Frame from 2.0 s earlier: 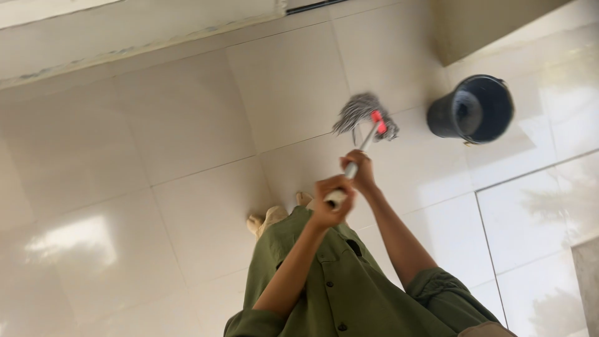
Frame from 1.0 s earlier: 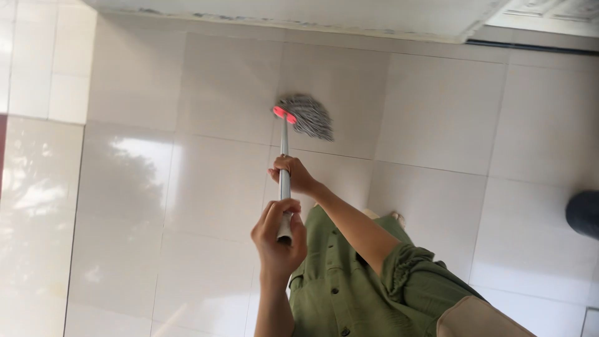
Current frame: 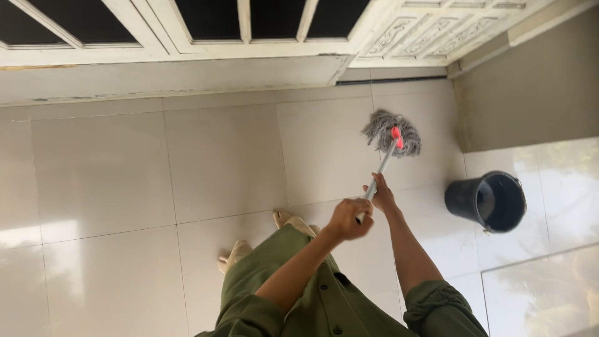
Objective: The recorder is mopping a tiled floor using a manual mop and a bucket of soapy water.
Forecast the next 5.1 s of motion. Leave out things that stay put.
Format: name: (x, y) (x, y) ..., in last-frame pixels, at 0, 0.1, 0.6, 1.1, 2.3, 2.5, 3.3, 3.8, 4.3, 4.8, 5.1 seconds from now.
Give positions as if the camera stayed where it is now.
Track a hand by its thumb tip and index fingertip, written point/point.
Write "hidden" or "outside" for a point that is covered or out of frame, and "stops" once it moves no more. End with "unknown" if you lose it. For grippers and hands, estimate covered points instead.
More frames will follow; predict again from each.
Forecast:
gray string mop with red clamp and silver handle: (385, 162) (371, 161) (136, 181) (126, 182) (194, 158) (99, 175) (254, 173) (355, 178) (119, 209) (31, 251) (191, 204)
left hand: (366, 217)/(366, 218) (353, 214)/(351, 215) (88, 272)/(94, 273) (32, 310)/(43, 300) (117, 231)/(128, 230) (57, 268)/(60, 280) (195, 232)/(197, 240) (326, 240)/(324, 242) (25, 304)/(42, 304) outside (79, 267)/(96, 273)
right hand: (362, 187)/(370, 172) (349, 182)/(354, 173) (146, 211)/(152, 207) (133, 225)/(127, 220) (188, 192)/(186, 166) (116, 212)/(118, 196) (242, 200)/(236, 188) (337, 207)/(340, 200) (137, 233)/(123, 238) (44, 290)/(63, 275) (164, 227)/(175, 221)

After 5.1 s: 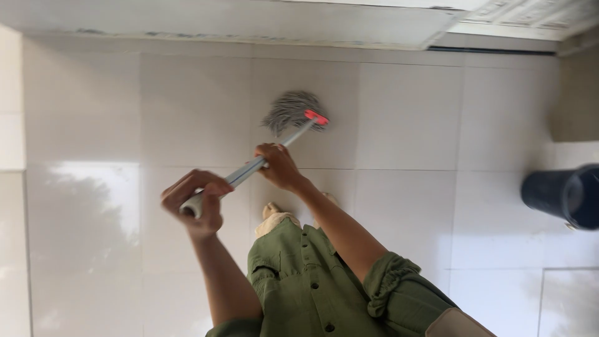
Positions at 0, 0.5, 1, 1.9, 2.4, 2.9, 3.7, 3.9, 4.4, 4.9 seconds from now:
gray string mop with red clamp and silver handle: (290, 140) (437, 162) (307, 167) (330, 188) (448, 185) (250, 195) (297, 196) (403, 185) (462, 168) (291, 180)
left hand: (211, 176)/(223, 185) (412, 206)/(409, 204) (282, 223)/(282, 224) (245, 223)/(255, 228) (430, 225)/(432, 224) (229, 265)/(227, 275) (221, 271)/(226, 274) (372, 231)/(370, 231) (448, 214)/(445, 213) (253, 253)/(253, 249)
right hand: (249, 165)/(259, 161) (404, 180)/(409, 172) (285, 193)/(281, 191) (288, 204)/(291, 206) (410, 200)/(419, 193) (234, 222)/(243, 216) (260, 219)/(268, 222) (365, 194)/(370, 198) (425, 200)/(432, 178) (257, 209)/(267, 205)

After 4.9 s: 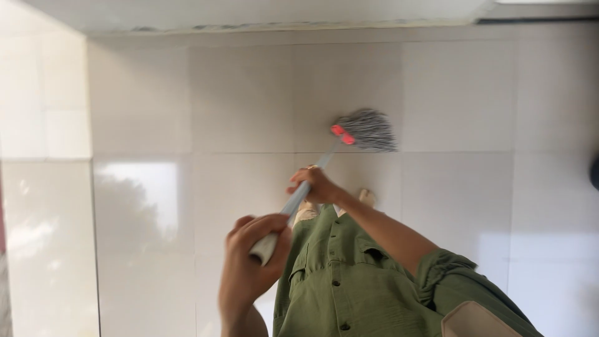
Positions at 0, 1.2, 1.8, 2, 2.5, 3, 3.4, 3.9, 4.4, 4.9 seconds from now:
gray string mop with red clamp and silver handle: (324, 161) (500, 161) (380, 137) (264, 144) (201, 161) (450, 101) (563, 154) (444, 151) (234, 204) (376, 178)
left hand: (287, 230)/(286, 226) (458, 177)/(451, 189) (291, 169)/(298, 179) (201, 241)/(204, 255) (127, 269)/(153, 273) (390, 141)/(382, 159) (523, 189)/(511, 194) (371, 185)/(372, 194) (112, 326)/(136, 336) (254, 221)/(255, 227)
right hand: (288, 191)/(298, 188) (450, 178)/(461, 161) (323, 159)/(330, 157) (234, 181)/(243, 177) (195, 200)/(192, 197) (389, 123)/(392, 117) (490, 172)/(504, 160) (381, 176)/(385, 174) (213, 245)/(213, 238) (315, 200)/(318, 194)

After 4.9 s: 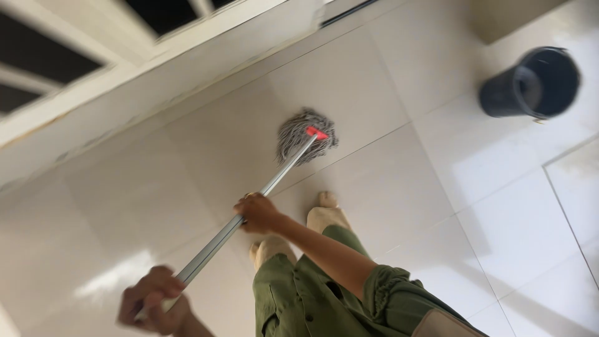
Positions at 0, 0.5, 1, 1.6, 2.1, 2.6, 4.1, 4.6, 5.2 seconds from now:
gray string mop with red clamp and silver handle: (276, 180) (447, 100) (335, 165) outside (266, 185) (299, 137) (294, 135) (133, 252) (152, 252)
left hand: (148, 290)/(160, 292) (424, 137)/(422, 142) (275, 234)/(281, 239) outside (190, 264)/(195, 257) (258, 197)/(259, 200) (277, 207)/(278, 209) outside outside
right hand: (243, 224)/(243, 218) (419, 140)/(412, 122) (314, 198)/(313, 195) outside (265, 208)/(261, 204) (289, 157)/(290, 156) (297, 161)/(298, 152) (169, 271)/(162, 271) (168, 283)/(161, 274)

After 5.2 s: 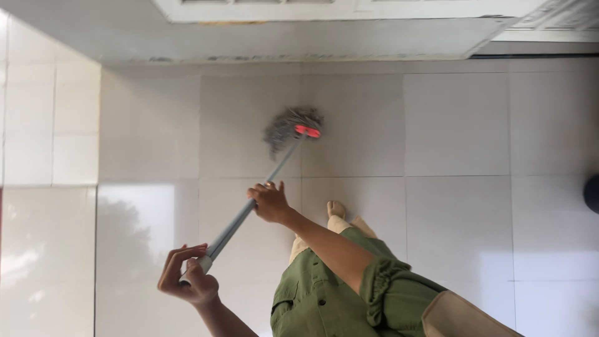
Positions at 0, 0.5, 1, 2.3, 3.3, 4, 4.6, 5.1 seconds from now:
gray string mop with red clamp and silver handle: (275, 171) (446, 160) (332, 206) (428, 209) (152, 181) (401, 148) (316, 142) (84, 192)
left hand: (192, 261)/(201, 250) (414, 206)/(412, 208) (280, 270)/(283, 271) (401, 255)/(396, 252) (136, 264)/(140, 267) (378, 210)/(377, 209) (292, 208)/(280, 207) (77, 285)/(72, 293)
right hand: (253, 207)/(250, 196) (406, 185)/(413, 170) (313, 225)/(304, 224) (396, 220)/(410, 206) (171, 213)/(169, 209) (372, 173)/(376, 163) (304, 161)/(312, 148) (131, 209)/(120, 202)

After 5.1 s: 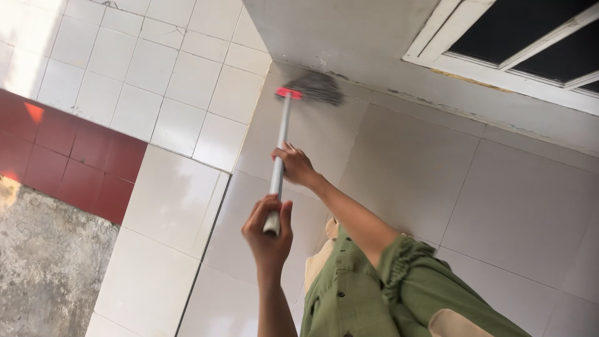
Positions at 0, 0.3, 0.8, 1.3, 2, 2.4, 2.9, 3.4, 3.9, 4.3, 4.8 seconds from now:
gray string mop with red clamp and silver handle: (283, 134) (288, 132) (459, 162) (540, 209) (303, 144) (264, 151) (430, 197) (540, 263) (438, 201) (291, 155) (351, 170)
left hand: (289, 202)/(283, 207) (288, 206)/(285, 209) (425, 200)/(425, 203) (512, 234)/(508, 234) (311, 225)/(309, 229) (305, 217)/(301, 221) (405, 273)/(406, 270) (511, 283)/(508, 280) (430, 266)/(428, 263) (303, 214)/(301, 217) (328, 232)/(327, 234)
right hand: (280, 164)/(276, 155) (278, 161)/(276, 160) (417, 178)/(419, 173) (477, 215)/(485, 211) (289, 176)/(293, 172) (265, 179)/(271, 175) (380, 220)/(386, 220) (475, 259)/(485, 254) (390, 212)/(399, 205) (275, 183)/(280, 177) (319, 200)/(320, 189)

